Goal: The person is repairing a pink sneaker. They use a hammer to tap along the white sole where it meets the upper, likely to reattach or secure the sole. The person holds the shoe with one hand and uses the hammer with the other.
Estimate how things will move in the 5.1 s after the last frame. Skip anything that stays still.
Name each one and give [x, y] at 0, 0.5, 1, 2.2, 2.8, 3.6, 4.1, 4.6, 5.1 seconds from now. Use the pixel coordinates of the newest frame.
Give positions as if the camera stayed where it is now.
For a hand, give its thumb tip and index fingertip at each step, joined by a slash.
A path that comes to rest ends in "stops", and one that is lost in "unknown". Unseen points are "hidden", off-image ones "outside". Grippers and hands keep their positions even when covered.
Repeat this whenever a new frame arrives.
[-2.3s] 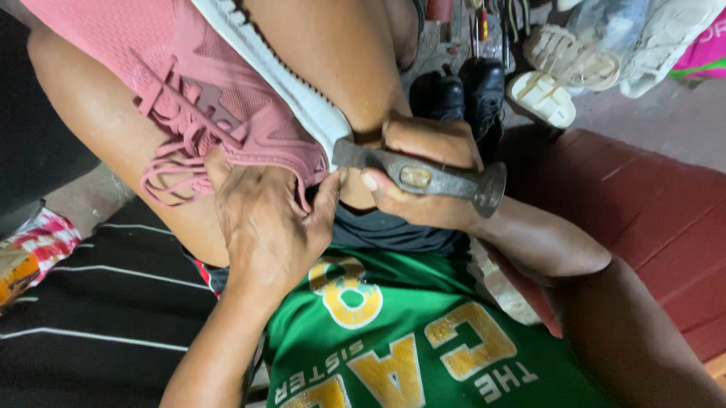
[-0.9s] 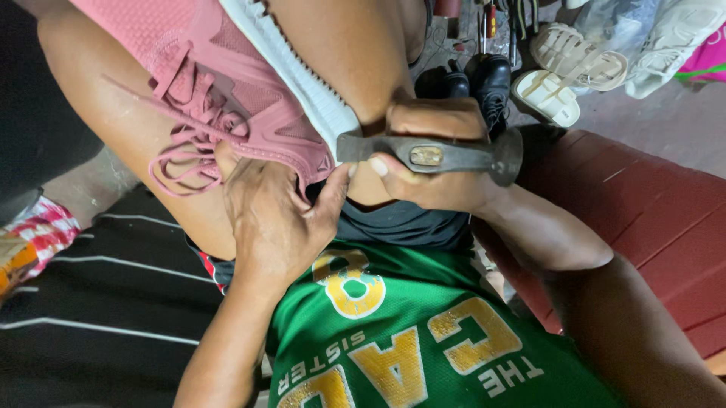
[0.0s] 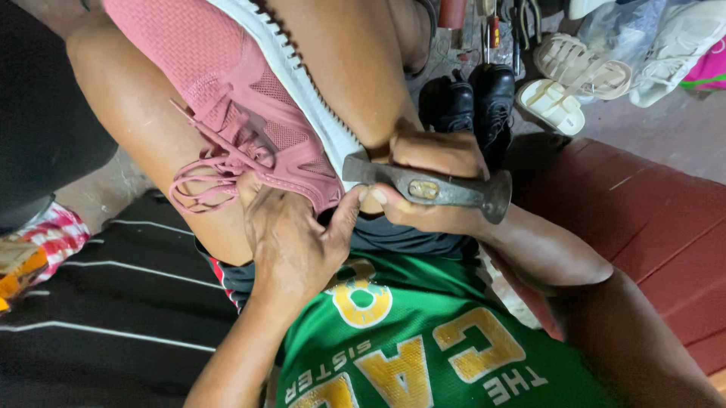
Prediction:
pink sneaker with white sole: [244, 91] [244, 89] [252, 100] [290, 143] [281, 144] [295, 134] [292, 136] [285, 128] [295, 140]
cobbler's hammer with wooden handle: [427, 189] [413, 153] [413, 184] [436, 207] [423, 216] [427, 202] [429, 165] [412, 199] [439, 162]
left hand: [356, 193]/[315, 224] [357, 187]/[329, 183] [355, 192]/[322, 187] [370, 236]/[346, 218] [363, 240]/[341, 225] [372, 227]/[348, 210] [372, 227]/[349, 208] [370, 225]/[351, 205] [379, 227]/[354, 209]
right hand: [375, 189]/[406, 173] [356, 164]/[393, 147] [357, 191]/[386, 157] [390, 213]/[417, 190] [371, 218]/[393, 186] [381, 201]/[410, 178] [372, 180]/[400, 160] [369, 188]/[387, 161] [380, 179]/[407, 148]

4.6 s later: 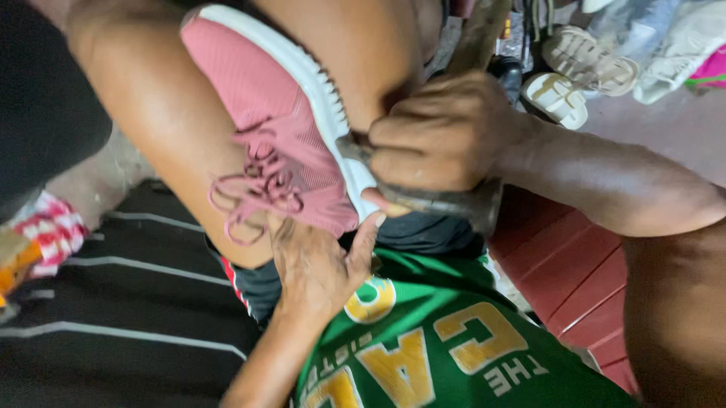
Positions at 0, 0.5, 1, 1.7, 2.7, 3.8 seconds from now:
pink sneaker with white sole: [286, 125] [296, 137] [291, 131] [302, 126] [340, 174] [356, 231]
cobbler's hammer with wooden handle: [422, 199] [451, 161] [426, 171] [453, 171] [439, 133] [463, 198]
left hand: [377, 224]/[357, 203] [387, 226]/[360, 208] [391, 222]/[363, 207] [395, 223]/[367, 201] [419, 276]/[385, 242] [341, 204]/[329, 139]
right hand: [376, 188]/[396, 160] [388, 179]/[417, 146] [373, 177]/[411, 154] [393, 173]/[423, 152] [369, 163]/[404, 118] [407, 213]/[421, 167]

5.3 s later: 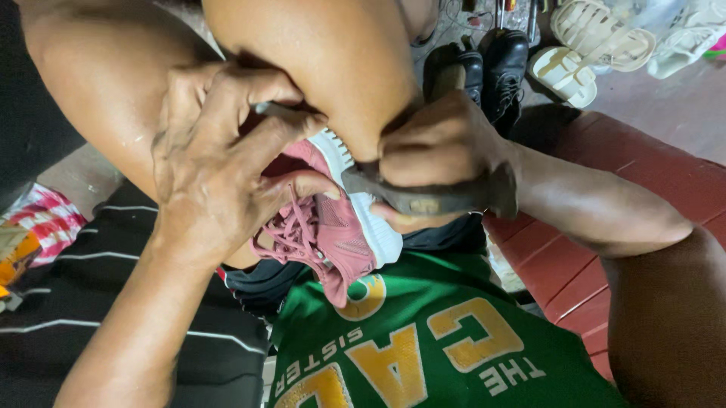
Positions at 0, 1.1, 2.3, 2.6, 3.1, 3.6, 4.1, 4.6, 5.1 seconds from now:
pink sneaker with white sole: [331, 210] [340, 222] [333, 223] [333, 219] [340, 228] [339, 224] [347, 211] [341, 202] [333, 181]
cobbler's hammer with wooden handle: [429, 201] [440, 194] [430, 141] [454, 155] [438, 200] [434, 203] [467, 192] [491, 184] [489, 194]
left hand: [331, 195]/[312, 119] [323, 178]/[317, 131] [328, 195]/[312, 131] [324, 197]/[315, 127] [336, 195]/[326, 136] [331, 191]/[323, 130] [334, 180]/[337, 129] [334, 155]/[310, 96] [329, 140]/[322, 83]
right hand: [374, 200]/[404, 175] [388, 192]/[416, 172] [379, 180]/[386, 152] [398, 186]/[419, 159] [387, 200]/[415, 174] [388, 197]/[412, 171] [400, 196]/[415, 171] [431, 198]/[433, 164] [431, 205]/[438, 174]

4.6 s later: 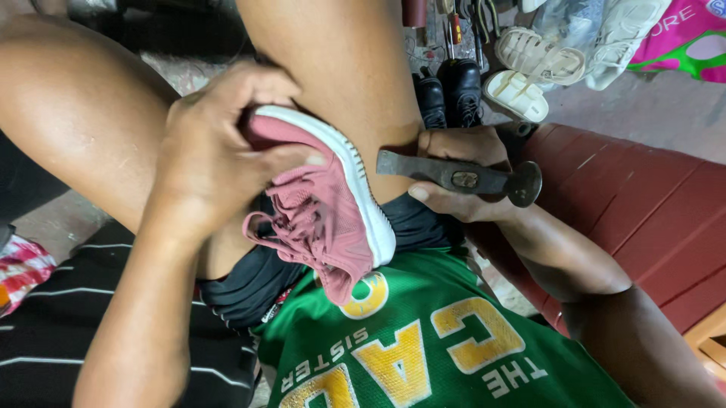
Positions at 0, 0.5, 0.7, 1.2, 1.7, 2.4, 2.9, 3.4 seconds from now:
pink sneaker with white sole: [327, 198] [319, 179] [316, 186] [317, 198] [315, 204] [324, 201] [328, 206] [330, 206]
cobbler's hammer with wooden handle: [463, 178] [462, 186] [474, 186] [459, 183] [438, 181] [455, 170] [450, 161] [465, 173]
left hand: [319, 155]/[296, 99] [314, 140]/[307, 87] [328, 157]/[309, 91] [346, 164]/[319, 104] [348, 166]/[322, 111] [341, 160]/[332, 115] [347, 168]/[331, 119] [341, 171]/[341, 115]
right hand: [410, 193]/[409, 165] [410, 199]/[415, 172] [414, 204]/[444, 178] [397, 197]/[433, 162] [381, 193]/[413, 165] [397, 183]/[426, 147] [395, 183]/[421, 152] [405, 183]/[432, 150]

